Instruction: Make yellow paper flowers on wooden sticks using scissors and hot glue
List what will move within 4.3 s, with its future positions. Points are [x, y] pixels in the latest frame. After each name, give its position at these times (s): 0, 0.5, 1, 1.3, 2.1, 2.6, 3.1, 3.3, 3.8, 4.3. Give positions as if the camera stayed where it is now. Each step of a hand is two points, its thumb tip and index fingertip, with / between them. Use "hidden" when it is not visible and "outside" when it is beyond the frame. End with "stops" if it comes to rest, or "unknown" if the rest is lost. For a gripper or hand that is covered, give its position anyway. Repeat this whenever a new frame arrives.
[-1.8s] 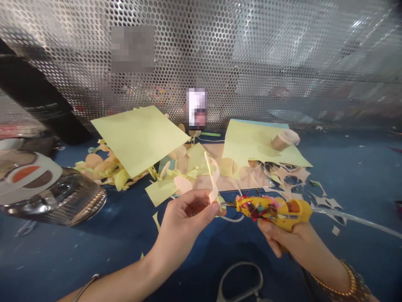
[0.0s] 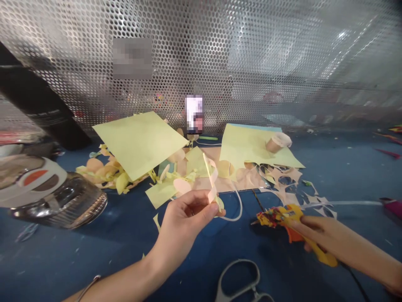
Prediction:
wooden stick with curled paper strip: [212, 185] [218, 190] [219, 191] [221, 191] [226, 191] [230, 192] [233, 192] stops
left hand: [218, 203]/[218, 201] [224, 213]/[225, 209] [227, 215]/[227, 211] [228, 215]/[229, 211] [228, 219]/[224, 210] [229, 220]/[228, 210] [230, 219]/[232, 211] [230, 220]/[231, 211] [230, 219]/[231, 212] [229, 220]/[228, 207]
right hand: [290, 224]/[300, 239] [235, 207]/[229, 210] [228, 212]/[225, 213] [229, 213]/[227, 213] [228, 215]/[227, 215] stops

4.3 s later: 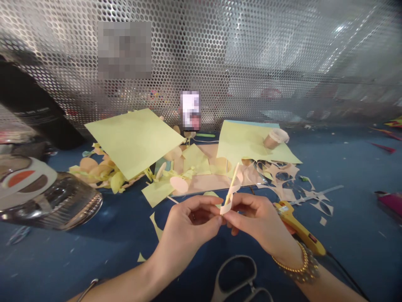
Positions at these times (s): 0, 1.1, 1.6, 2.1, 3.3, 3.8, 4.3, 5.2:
wooden stick with curled paper strip: [231, 191] [233, 190] [233, 191] [234, 192] [234, 192] [234, 191] [232, 191] [208, 197]
left hand: [225, 218]/[224, 205] [225, 216]/[222, 204] [222, 217]/[220, 203] [223, 217]/[220, 205] [223, 213]/[220, 204] [225, 209]/[222, 205] [221, 202]/[222, 204] [205, 189]/[205, 202]
right hand: [222, 213]/[223, 215] [223, 214]/[223, 214] [224, 216]/[224, 215] [223, 214]/[223, 214] [223, 213]/[224, 215] [223, 215]/[224, 216] [224, 215]/[223, 216] [215, 221]/[217, 230]

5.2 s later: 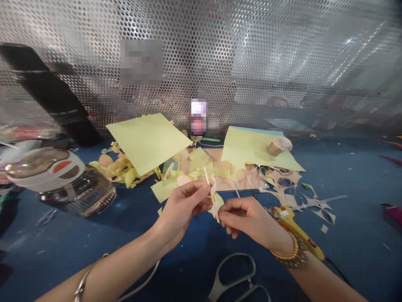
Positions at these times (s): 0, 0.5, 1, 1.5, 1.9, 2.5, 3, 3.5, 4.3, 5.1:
left hand: [211, 185]/[210, 197] [211, 187]/[212, 196] [208, 183]/[209, 189] [208, 186]/[207, 189] [205, 182]/[204, 188] [207, 184]/[206, 189] [206, 184]/[205, 190] stops
right hand: [218, 216]/[219, 224] [218, 218]/[220, 225] [218, 220]/[218, 225] [220, 211]/[220, 219] [224, 211]/[220, 215] [222, 214]/[221, 217] [223, 214]/[222, 219] stops

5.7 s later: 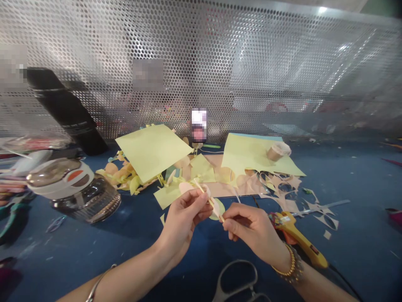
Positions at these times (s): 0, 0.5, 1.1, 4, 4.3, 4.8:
yellow hot glue gun: [291, 227] [291, 227] hidden [291, 222] [292, 206] [258, 200]
wooden stick with curled paper strip: [209, 200] [209, 200] [156, 194] [184, 182] [186, 183] [186, 186]
left hand: [209, 193]/[207, 200] [207, 192]/[206, 199] [154, 191]/[152, 191] [183, 178]/[182, 181] [185, 181]/[183, 186] [185, 182]/[183, 188]
right hand: [221, 222]/[224, 227] [222, 225]/[223, 227] [236, 222]/[231, 223] [297, 229]/[296, 227] [298, 223]/[300, 230] [250, 214]/[249, 236]

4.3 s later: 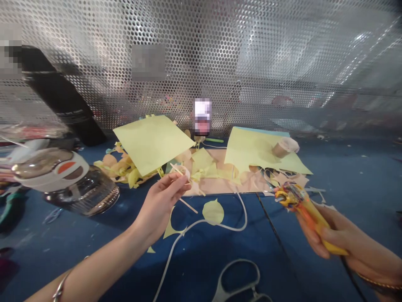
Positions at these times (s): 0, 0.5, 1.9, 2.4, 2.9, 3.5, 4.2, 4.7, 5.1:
yellow hot glue gun: [304, 208] [267, 201] [265, 213] stops
wooden stick with curled paper strip: [187, 179] [187, 182] [193, 185] stops
left hand: [187, 176]/[184, 182] [186, 178]/[183, 184] [189, 182]/[188, 187] [188, 183]/[188, 188] stops
right hand: [309, 227]/[309, 232] [257, 215]/[254, 239] [245, 221]/[253, 242] [246, 222]/[257, 244] [247, 222]/[258, 245] [247, 223]/[257, 243] [247, 223]/[259, 245] [247, 222]/[260, 248] [247, 220]/[258, 245]

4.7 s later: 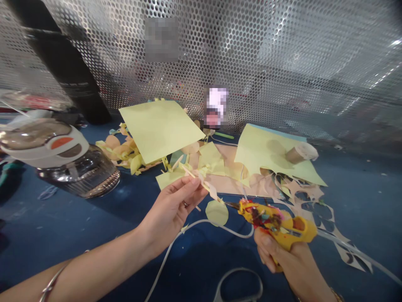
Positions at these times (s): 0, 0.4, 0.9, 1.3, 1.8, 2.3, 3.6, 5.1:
yellow hot glue gun: [281, 224] [282, 224] [277, 220] [273, 211] [274, 209] [274, 209] [275, 209] [278, 209]
wooden stick with curled paper strip: [202, 183] [204, 183] [206, 186] [197, 169] [221, 189] [224, 191] [226, 195] [227, 198]
left hand: [200, 180]/[199, 183] [200, 181]/[199, 183] [200, 182]/[200, 185] [195, 166]/[194, 171] [221, 195]/[220, 198] [223, 197]/[222, 199] [224, 202]/[223, 204] [224, 204]/[224, 205]
right hand: [257, 231]/[268, 261] [258, 230]/[267, 258] [258, 226]/[254, 245] [256, 215]/[252, 234] [259, 214]/[259, 236] [257, 213]/[253, 225] [256, 213]/[253, 227] [259, 213]/[263, 238]

